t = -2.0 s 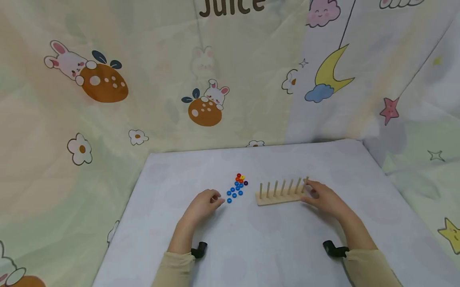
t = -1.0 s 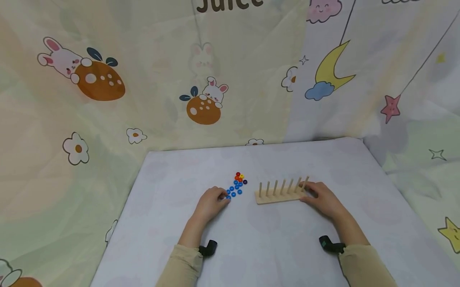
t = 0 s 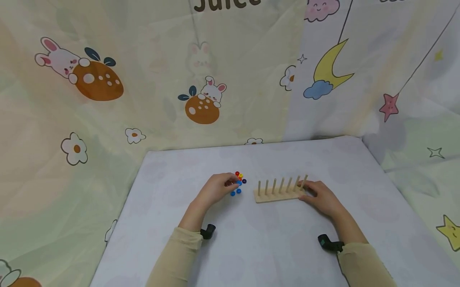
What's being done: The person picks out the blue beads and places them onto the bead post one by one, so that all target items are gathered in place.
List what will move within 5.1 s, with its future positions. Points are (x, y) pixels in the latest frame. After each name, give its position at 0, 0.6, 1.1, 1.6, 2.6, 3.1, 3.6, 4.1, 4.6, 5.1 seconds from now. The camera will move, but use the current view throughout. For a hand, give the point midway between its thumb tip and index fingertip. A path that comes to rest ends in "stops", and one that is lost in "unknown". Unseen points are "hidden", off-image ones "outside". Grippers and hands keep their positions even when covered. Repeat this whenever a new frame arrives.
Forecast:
blue bead: (239, 183) (255, 178) (260, 180) (259, 185) (259, 194) stops
left hand: (240, 186) (257, 181) (262, 183) (262, 187) (261, 195) (260, 195) (243, 191) (232, 195) stops

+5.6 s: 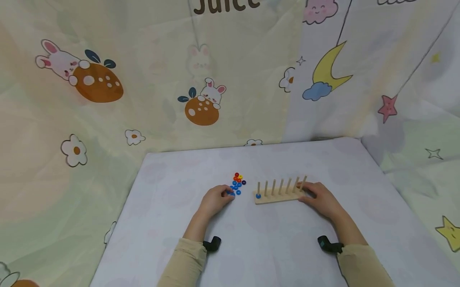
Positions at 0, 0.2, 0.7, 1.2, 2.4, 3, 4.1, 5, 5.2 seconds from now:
blue bead: (232, 195) (232, 193) (234, 186) (239, 179) (258, 178) (258, 184) (259, 193) stops
left hand: (235, 196) (235, 195) (237, 189) (242, 181) (262, 181) (262, 187) (261, 194) (250, 188) (240, 186)

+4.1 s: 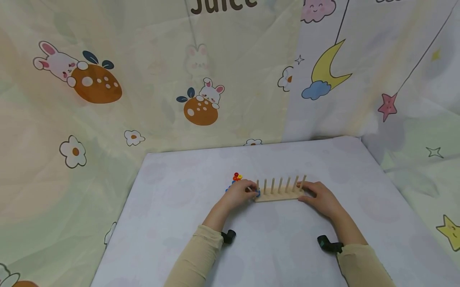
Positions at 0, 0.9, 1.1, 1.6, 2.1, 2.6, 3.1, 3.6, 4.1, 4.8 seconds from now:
blue bead: (227, 191) (227, 191) (227, 191) (227, 191) (227, 191) (227, 190) (227, 189) (228, 185) (234, 178) (255, 177)
left hand: (260, 193) (249, 188) (240, 185) (228, 189) (230, 191) (229, 191) (229, 190) (230, 186) (237, 180) (257, 178)

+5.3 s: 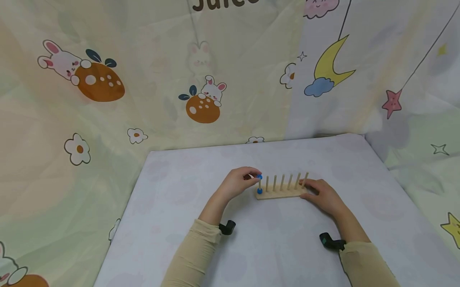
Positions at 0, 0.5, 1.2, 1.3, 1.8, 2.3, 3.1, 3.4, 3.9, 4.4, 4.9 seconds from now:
blue bead: (259, 177) (260, 182) (260, 188) stops
left hand: (262, 178) (263, 184) (262, 189) (262, 190) (262, 191) (250, 190) (241, 192) (242, 194) (243, 193) (243, 192) (246, 186)

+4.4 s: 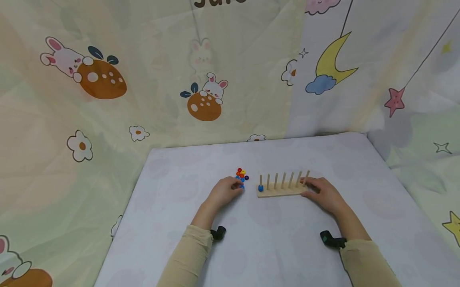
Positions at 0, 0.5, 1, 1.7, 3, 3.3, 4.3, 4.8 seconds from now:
blue bead: (242, 187) (244, 180) (252, 173) (261, 174) (261, 183) stops
left hand: (245, 189) (247, 183) (255, 175) (264, 175) (264, 185) (264, 187) (245, 184) (235, 184)

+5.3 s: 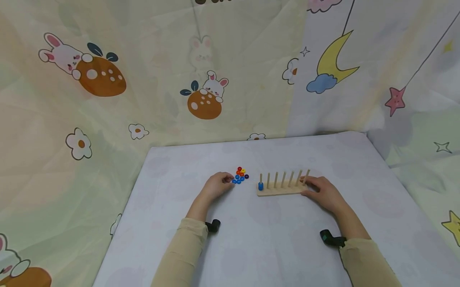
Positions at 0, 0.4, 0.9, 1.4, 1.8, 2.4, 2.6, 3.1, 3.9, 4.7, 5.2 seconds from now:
blue bead: (234, 182) (234, 181) (234, 181) (234, 179) (236, 174) (248, 170) (253, 171) (260, 172) (261, 176) (261, 182) (260, 183)
left hand: (235, 182) (236, 182) (236, 182) (235, 181) (238, 176) (251, 172) (256, 173) (263, 174) (264, 178) (263, 183) (261, 184)

